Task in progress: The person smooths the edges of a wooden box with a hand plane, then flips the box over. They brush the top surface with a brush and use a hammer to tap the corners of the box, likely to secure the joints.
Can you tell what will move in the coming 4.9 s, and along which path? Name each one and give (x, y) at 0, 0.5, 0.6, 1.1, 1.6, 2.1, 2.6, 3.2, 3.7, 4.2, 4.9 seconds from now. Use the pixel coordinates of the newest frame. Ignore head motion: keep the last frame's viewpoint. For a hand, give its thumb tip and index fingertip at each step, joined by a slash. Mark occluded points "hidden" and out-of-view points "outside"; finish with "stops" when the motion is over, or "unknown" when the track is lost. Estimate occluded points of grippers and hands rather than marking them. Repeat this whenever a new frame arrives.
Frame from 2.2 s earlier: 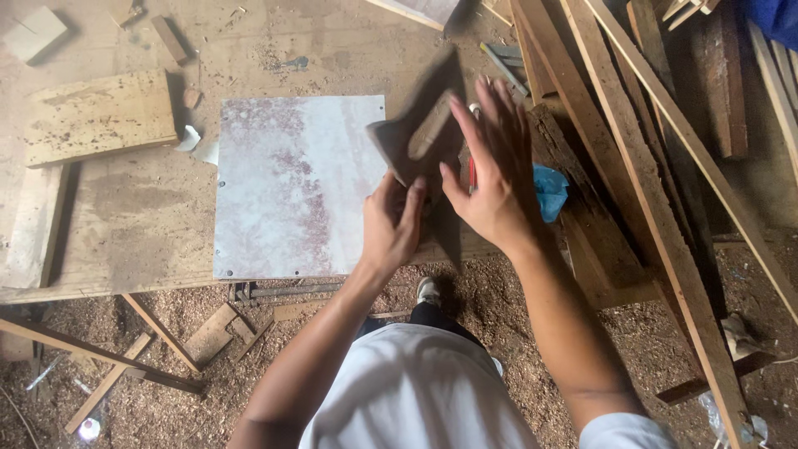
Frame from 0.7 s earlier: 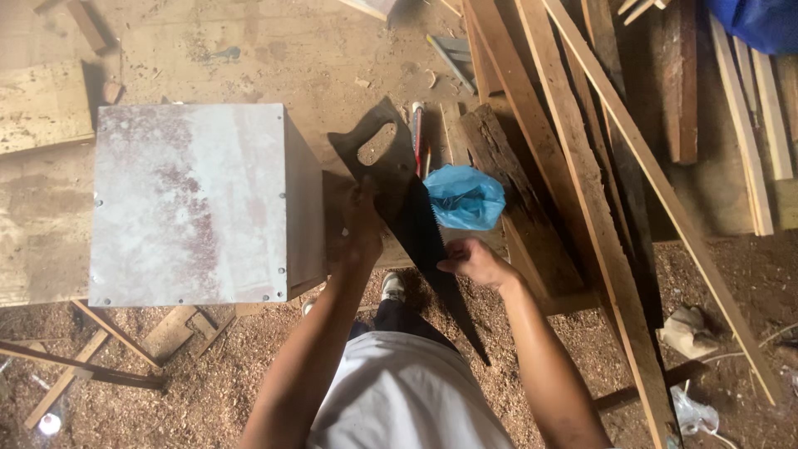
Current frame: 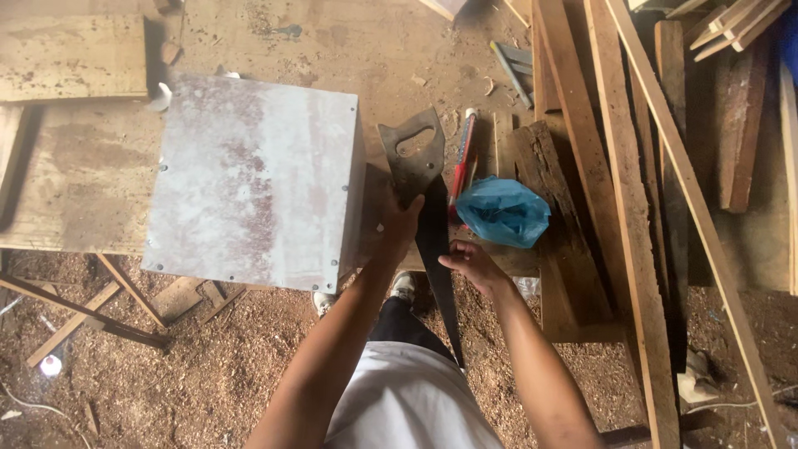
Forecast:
hand saw with dark blade: (428, 215) (425, 223) (422, 222) (404, 184) (406, 178) (400, 157) stops
wooden box with white panels: (256, 183) (256, 183) (256, 183) (256, 183) (256, 183) (256, 183) (256, 183) (287, 208) (268, 194) (271, 155) (263, 154)
left hand: (423, 196)/(402, 176) (424, 251)/(422, 255) (424, 258)/(426, 260) (407, 224)/(393, 209) (404, 270)/(382, 245) (308, 338)/(301, 333) (242, 300)/(187, 295) (222, 283)/(222, 279) (185, 228)/(154, 189) (199, 189)/(174, 148) (199, 189)/(163, 151)
right hand: (440, 261)/(447, 261) (436, 256)/(438, 247) (433, 250)/(433, 243) (425, 254)/(426, 259) (419, 248)/(441, 224) (343, 312)/(366, 262) (359, 294)/(381, 264) (369, 282)/(375, 298) (351, 207)/(364, 195) (333, 226)/(385, 181) (280, 278)/(318, 235)

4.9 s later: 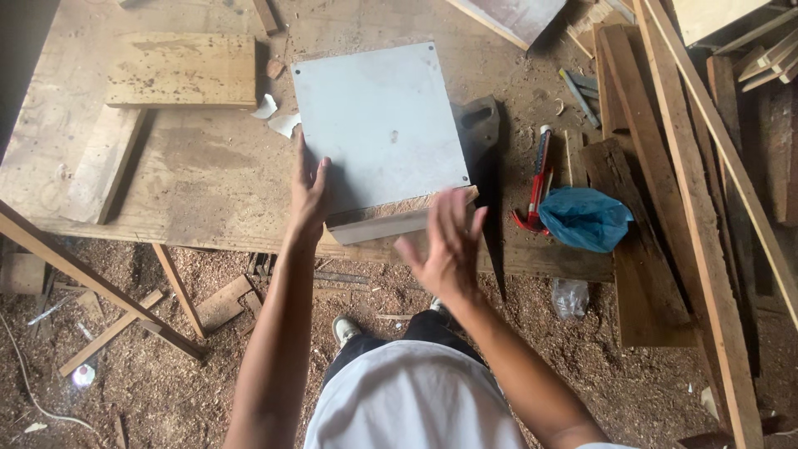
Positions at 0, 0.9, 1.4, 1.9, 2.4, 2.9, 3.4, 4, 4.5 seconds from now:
wooden box with white panels: (382, 137) (377, 120) (377, 120) (377, 120) (377, 120) (377, 120) (383, 138) stops
paintbrush with orange-tipped handle: hidden hidden (556, 147) (526, 173) (562, 168) (442, 166) (516, 176) (477, 189) (534, 186)
left hand: (327, 163)/(299, 129) (363, 177)/(334, 136) (527, 223)/(536, 202) (525, 220)/(523, 199) (517, 220)/(519, 199) (349, 245)/(319, 232) (346, 208)/(332, 192) (373, 216)/(370, 192) (367, 212)/(363, 195)
right hand: (404, 241)/(443, 201) (425, 229)/(464, 180) (536, 176)/(534, 168) (520, 186)/(527, 183) (548, 173)/(554, 183) (427, 173)/(423, 182) (503, 175)/(506, 174) (474, 193)/(472, 194) (516, 181)/(513, 184)

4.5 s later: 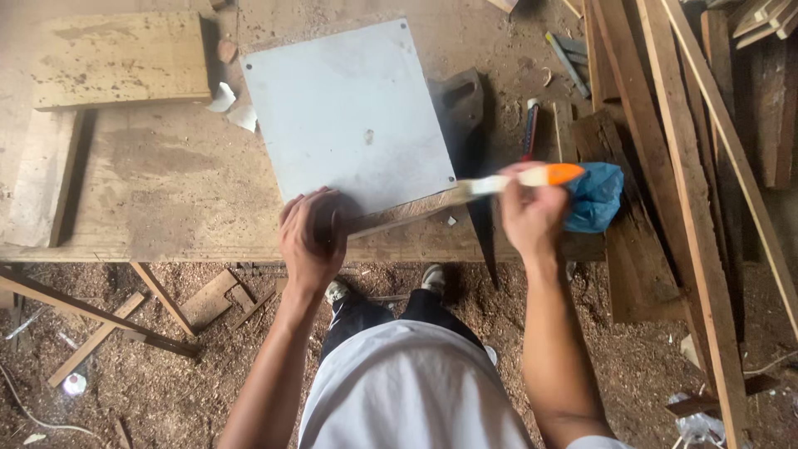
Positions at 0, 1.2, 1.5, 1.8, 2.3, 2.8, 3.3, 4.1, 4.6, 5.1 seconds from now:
wooden box with white panels: (349, 127) (366, 127) (365, 126) (367, 128) (371, 129) (363, 132) (356, 131) (362, 130) (348, 128) (314, 117)
paintbrush with orange-tipped handle: (517, 181) (377, 257) (465, 175) (413, 176) (400, 171) (478, 149) (458, 180) (490, 171) (493, 136) (452, 121)
left hand: (339, 212)/(334, 195) (303, 223)/(294, 192) (302, 222)/(296, 194) (313, 224)/(295, 195) (303, 224)/(294, 194) (339, 223)/(286, 191) (313, 216)/(275, 177) (423, 242)/(388, 196) (401, 242)/(385, 215) (316, 243)/(258, 198)
right hand: (498, 175)/(495, 177) (378, 251)/(374, 247) (459, 168)/(459, 165) (410, 180)/(408, 158) (403, 174)/(404, 154) (491, 160)/(488, 148) (472, 194)/(461, 178) (491, 160)/(474, 157) (473, 136)/(483, 109) (436, 120)/(438, 106)

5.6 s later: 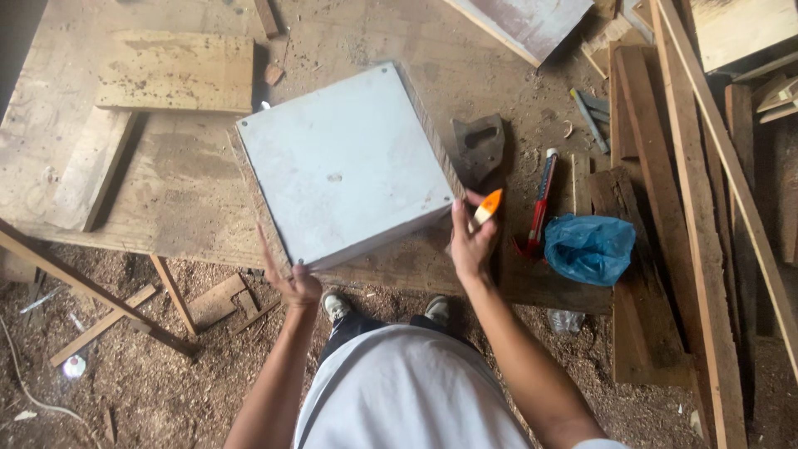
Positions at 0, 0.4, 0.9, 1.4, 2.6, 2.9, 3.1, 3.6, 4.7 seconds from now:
wooden box with white panels: (347, 168) (345, 176) (371, 169) stops
paintbrush with orange-tipped handle: (480, 216) (481, 229) (498, 231) (505, 236) (527, 241) (528, 244) (535, 244) (508, 231) (506, 236)
left hand: (294, 264)/(257, 229) (282, 268)/(254, 229) (308, 250)/(277, 221) (385, 265)/(373, 253) (511, 259)/(497, 246) (513, 277)/(504, 263) (523, 277)/(514, 265) (510, 285)/(513, 251) (496, 257)/(493, 257)
right hand: (458, 209)/(462, 199) (456, 218)/(463, 212) (479, 217)/(480, 211) (508, 235)/(495, 217) (545, 263)/(546, 248) (541, 261)/(543, 250) (549, 262)/(550, 262) (541, 266)/(545, 263) (511, 250)/(506, 242)

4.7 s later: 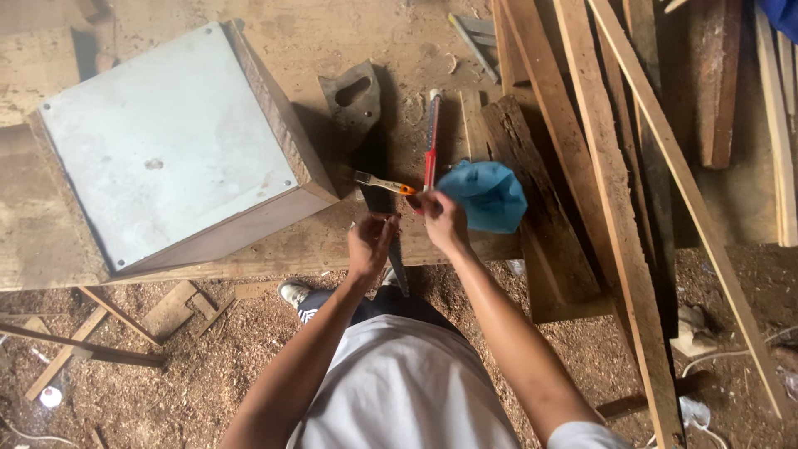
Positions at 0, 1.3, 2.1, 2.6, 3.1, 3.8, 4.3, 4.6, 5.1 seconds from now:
red claw hammer: (430, 150) (386, 197) (319, 223) (315, 228) (311, 226) (303, 222) (285, 227) (280, 237) (279, 230)
small metal nail: hidden (269, 233) (162, 249) (164, 248) (162, 245) (160, 244) (160, 243) hidden hidden
left hand: (395, 220)/(395, 219) (287, 238)/(286, 224) (207, 236)/(211, 225) (210, 234)/(213, 220) (208, 231)/(213, 220) (209, 228)/(213, 220) (210, 230)/(213, 220) (215, 231)/(217, 221) (219, 232)/(220, 221)
right hand: (424, 206)/(419, 199) (368, 204)/(374, 182) (292, 231)/(299, 214) (288, 237)/(297, 223) (281, 235)/(289, 216) (269, 231)/(275, 210) (242, 230)/(249, 218) (239, 237)/(244, 224) (241, 231)/(247, 224)

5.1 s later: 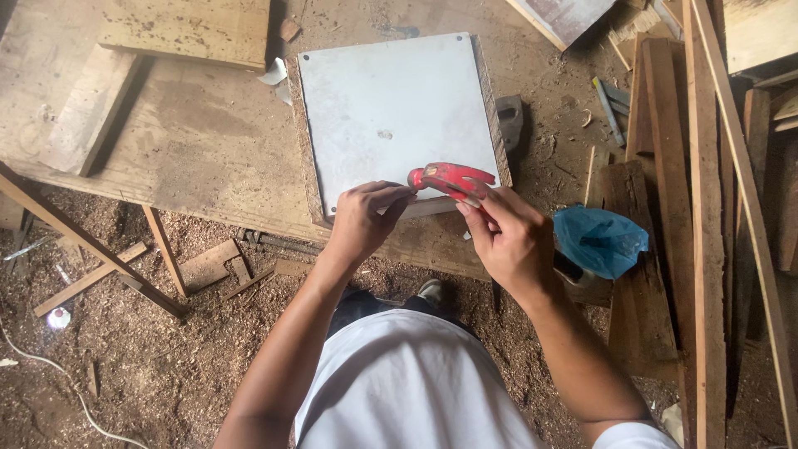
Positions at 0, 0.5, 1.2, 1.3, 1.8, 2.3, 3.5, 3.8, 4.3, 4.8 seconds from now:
red claw hammer: (486, 212) (482, 218) (494, 206) (494, 204) (504, 199) (505, 203) (502, 200) (479, 225) (472, 231) (478, 216)
left hand: (408, 199)/(413, 189) (407, 200)/(412, 192) (409, 199)/(415, 188) (405, 201)/(410, 178) (325, 138)/(295, 100) (330, 143)/(295, 102) stops
right hand: (462, 204)/(468, 199) (457, 211)/(462, 197) (483, 208)/(482, 181) (486, 207)/(488, 184) (496, 206)/(498, 175) (500, 211)/(503, 184) (500, 213)/(507, 186) (473, 228)/(473, 193) (466, 235)/(467, 208) (473, 220)/(475, 196)

